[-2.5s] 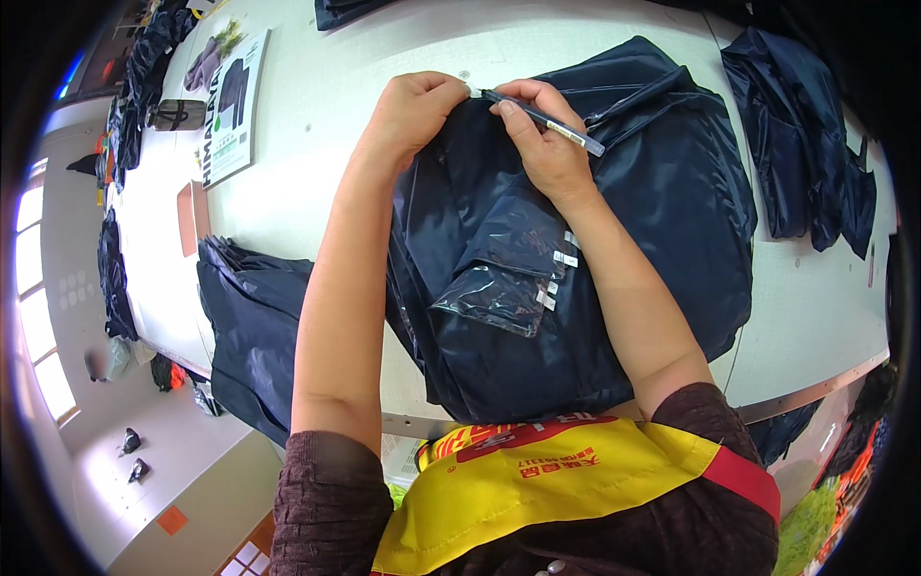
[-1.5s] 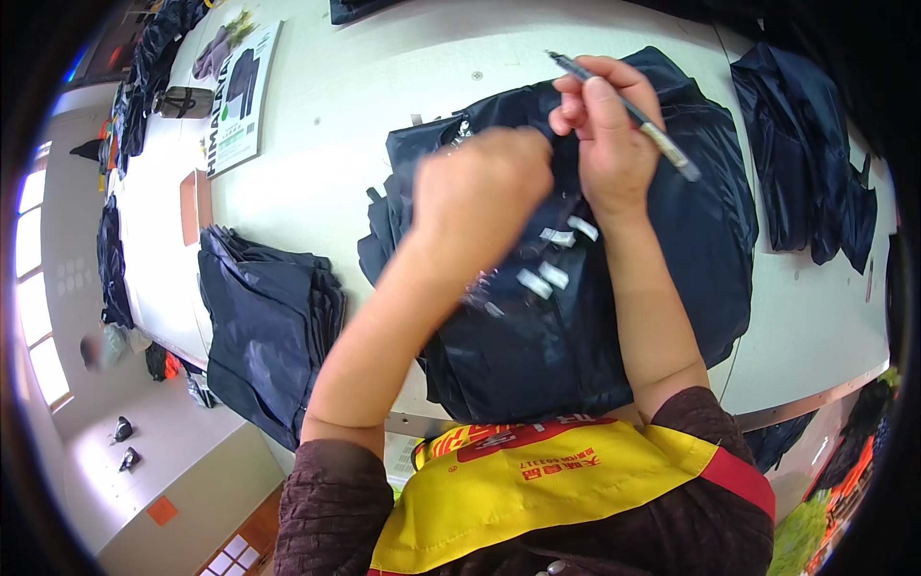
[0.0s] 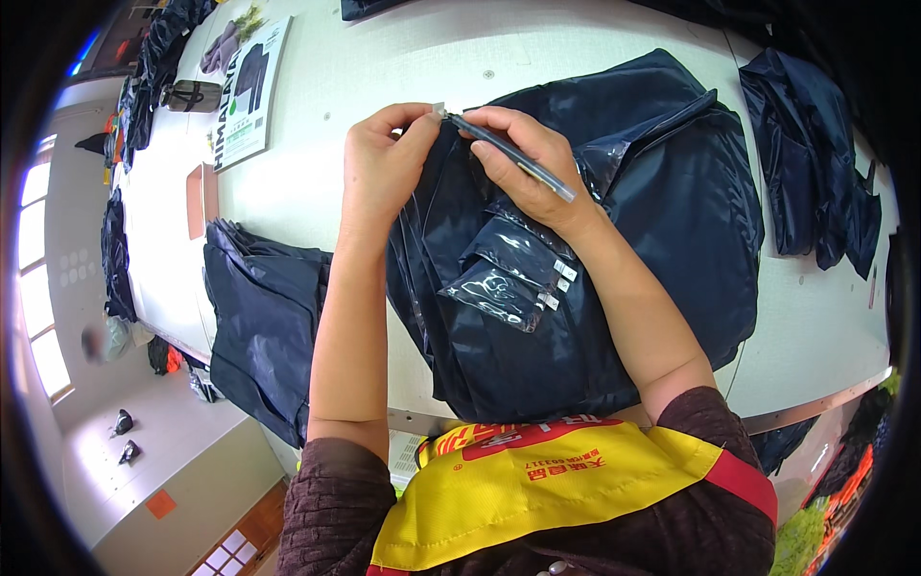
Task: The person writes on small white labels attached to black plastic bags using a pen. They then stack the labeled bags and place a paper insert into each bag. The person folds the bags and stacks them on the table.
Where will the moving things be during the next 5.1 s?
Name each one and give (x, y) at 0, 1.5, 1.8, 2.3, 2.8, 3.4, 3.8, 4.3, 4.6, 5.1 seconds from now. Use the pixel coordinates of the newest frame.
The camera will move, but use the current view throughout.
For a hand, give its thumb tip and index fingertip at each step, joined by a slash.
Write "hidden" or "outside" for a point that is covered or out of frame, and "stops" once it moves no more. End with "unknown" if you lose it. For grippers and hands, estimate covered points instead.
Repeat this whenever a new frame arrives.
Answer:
black pen: (509, 154) (512, 158) (563, 133) (520, 143) (521, 146) (511, 157) (510, 158) (542, 136) (576, 105) (541, 148)
left hand: (431, 117)/(431, 113) (431, 121)/(432, 117) (442, 168)/(443, 156) (545, 283)/(545, 269) (444, 146)/(436, 143) (437, 127)/(443, 133) (437, 127)/(443, 134) (444, 137)/(446, 141) (552, 278)/(558, 264) (460, 168)/(437, 157)
right hand: (478, 151)/(472, 122) (481, 154)/(473, 124) (529, 118)/(518, 87) (476, 140)/(471, 117) (475, 144)/(475, 127) (468, 155)/(471, 136) (465, 158)/(469, 139) (494, 126)/(492, 111) (528, 90)/(520, 74) (492, 148)/(494, 136)

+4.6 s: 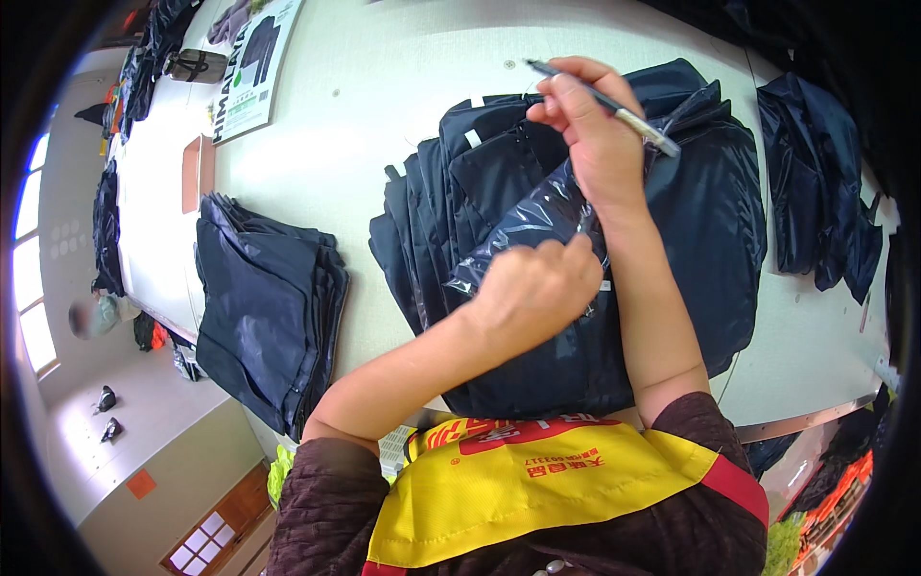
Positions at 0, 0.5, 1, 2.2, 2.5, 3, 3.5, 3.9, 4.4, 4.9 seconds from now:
black pen: (604, 105) (562, 144) (558, 149) (543, 157) (570, 140) (580, 116) (574, 126) (557, 130) (557, 131) (604, 115)
left hand: (561, 276)/(568, 262) (475, 156)/(453, 143) (470, 138)/(466, 145) (465, 136)/(467, 139) (472, 142)/(470, 142) (548, 217)/(548, 204) (483, 99)/(477, 95) (479, 92)/(477, 102) (480, 89)/(480, 97) (528, 154)/(520, 140)
right hand: (558, 84)/(550, 67) (513, 138)/(515, 127) (510, 145)/(511, 133) (498, 153)/(501, 141) (521, 127)/(522, 114) (534, 101)/(531, 84) (526, 110)/(526, 95) (516, 117)/(517, 100) (511, 121)/(513, 102) (556, 91)/(555, 74)

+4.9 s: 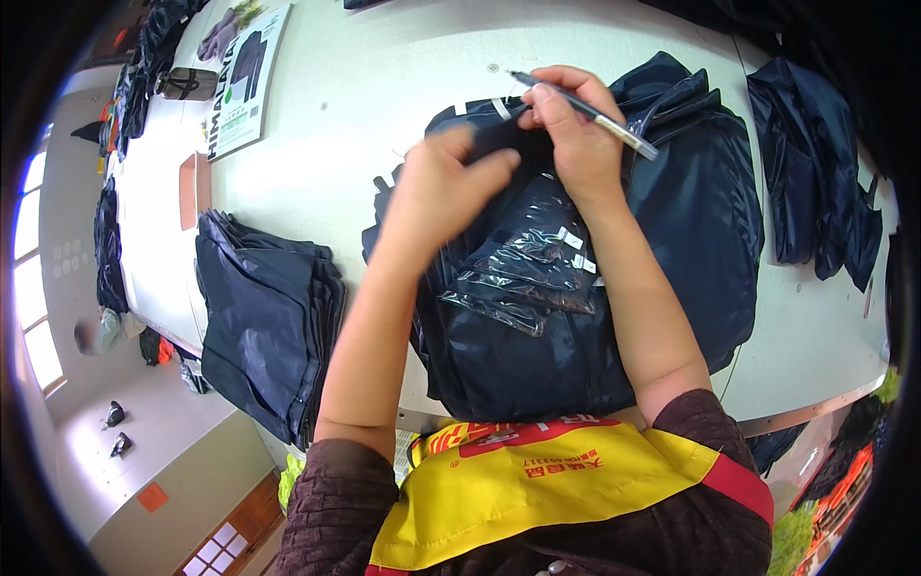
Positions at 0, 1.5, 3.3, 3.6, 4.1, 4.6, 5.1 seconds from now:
black pen: (586, 114) (537, 130) (758, 397) (748, 406) (665, 421) (554, 497) (515, 513)
thin batch of dark bags with white labels: (578, 256) (580, 255) (634, 240) (423, 221) (286, 275) (263, 309) (263, 309)
left hand: (512, 158)/(504, 144) (461, 98)/(464, 100) (546, 247)/(533, 217) (209, 362)/(208, 308) (233, 358)/(229, 357) (421, 439)/(410, 367) (457, 452)/(451, 400)
right hand: (535, 92)/(534, 75) (494, 123)/(496, 105) (751, 369)/(751, 351) (736, 381)/(735, 359) (654, 407)/(640, 376) (522, 485)/(521, 464) (478, 505)/(485, 489)

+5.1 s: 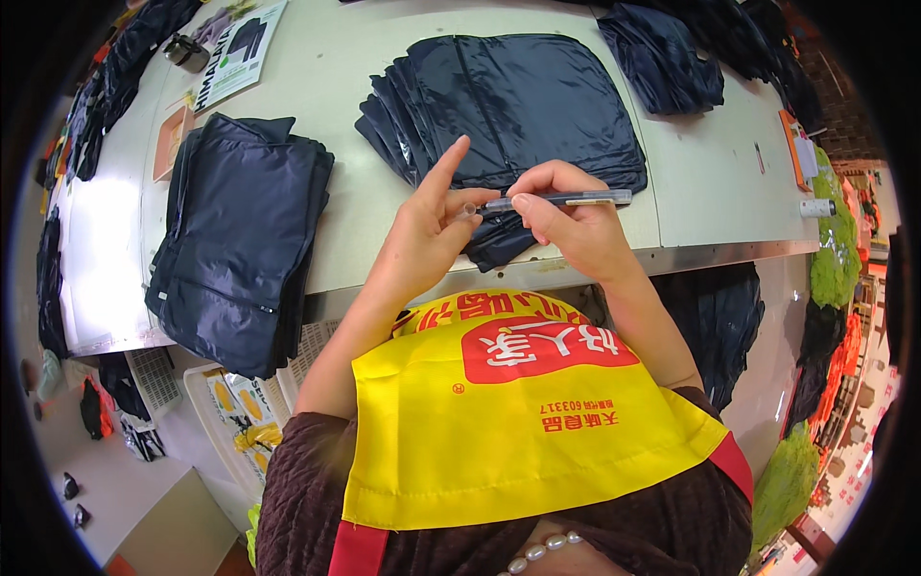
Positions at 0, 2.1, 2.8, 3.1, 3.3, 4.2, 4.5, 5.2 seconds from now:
fanned stack of dark bags: (504, 132) (504, 132) (505, 137) (519, 127) (526, 136) (549, 160) (629, 148) (804, 172)
left hand: (472, 221)/(464, 145) (159, 174)/(148, 170) (435, 157)/(428, 169) (468, 159)/(459, 163) (470, 175)/(464, 177) (481, 225)/(482, 207) (596, 204)/(592, 167) (812, 137)/(812, 144)
right hand: (518, 204)/(516, 200) (525, 227)/(516, 217) (602, 134)/(634, 137) (605, 135)/(627, 131) (615, 137)/(624, 133) (637, 197)/(613, 183) (707, 244)/(682, 205) (814, 244)/(808, 229)

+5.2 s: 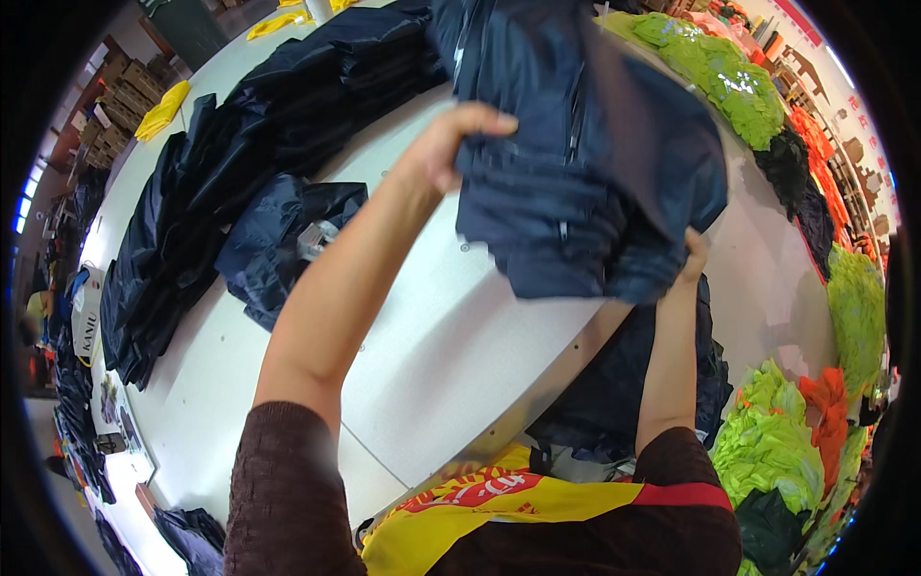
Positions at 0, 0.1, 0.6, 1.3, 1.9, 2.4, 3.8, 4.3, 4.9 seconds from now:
fanned stack of dark bags: (583, 151) (586, 116) (547, 123) stops
left hand: (498, 126)/(520, 128) (503, 67)/(518, 75) (446, 272)/(436, 239) (421, 488)/(424, 461) unknown
right hand: (682, 235)/(661, 213) (689, 190)/(672, 172) (594, 168)/(604, 162) (532, 205)/(535, 179) (436, 270)/(433, 245) (332, 454)/(312, 431) (334, 452)/(318, 432) stops

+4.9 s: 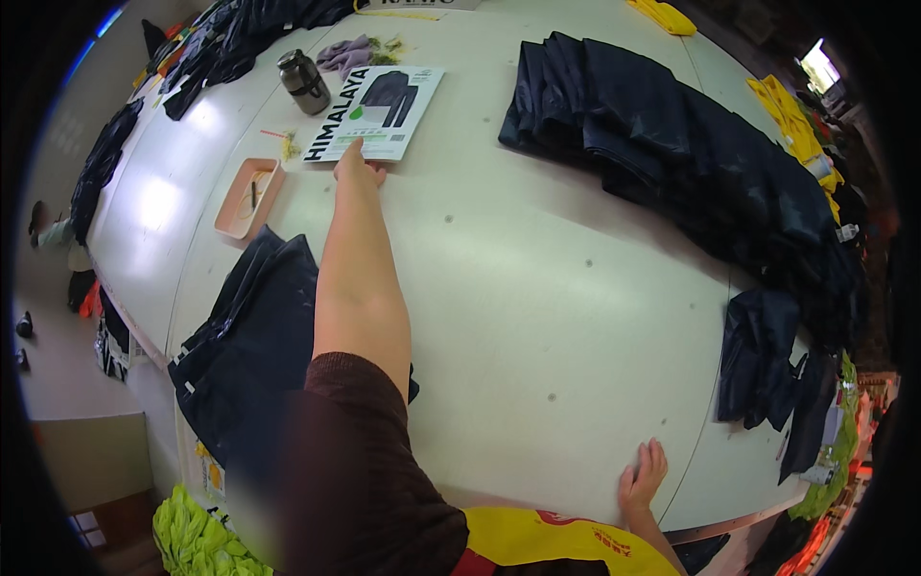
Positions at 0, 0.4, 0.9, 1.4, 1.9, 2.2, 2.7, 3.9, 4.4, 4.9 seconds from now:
thin batch of dark bags with white labels: (266, 338) (266, 338) (266, 338) (266, 338) (266, 338) (266, 338) (266, 338) (286, 340) (401, 374) (562, 437)
thick stack of dark bags: (266, 344) (266, 344) (266, 344) (266, 344) (266, 344) (266, 344) (266, 344) (290, 349) (400, 387) (546, 457)
stack of HIMALAYA paper inserts: (376, 114) (386, 145) (583, 406) (631, 462) (662, 453) (677, 464) (697, 470) stops
crumpled dark navy bundle: (757, 359) (757, 359) (757, 359) (757, 359) (757, 359) (774, 361) (777, 394) stops
left hand: (361, 141)/(357, 148) (401, 175)/(384, 168) (523, 435)/(522, 417) (566, 464)/(561, 449) (598, 437)/(592, 426) (625, 446)/(617, 430) (634, 448)/(625, 413) (260, 426)/(274, 418) (441, 452)/(440, 439) (461, 510)/(433, 495)
right hand: (630, 469)/(645, 447) (627, 467)/(642, 445) (667, 456)/(670, 436) unknown

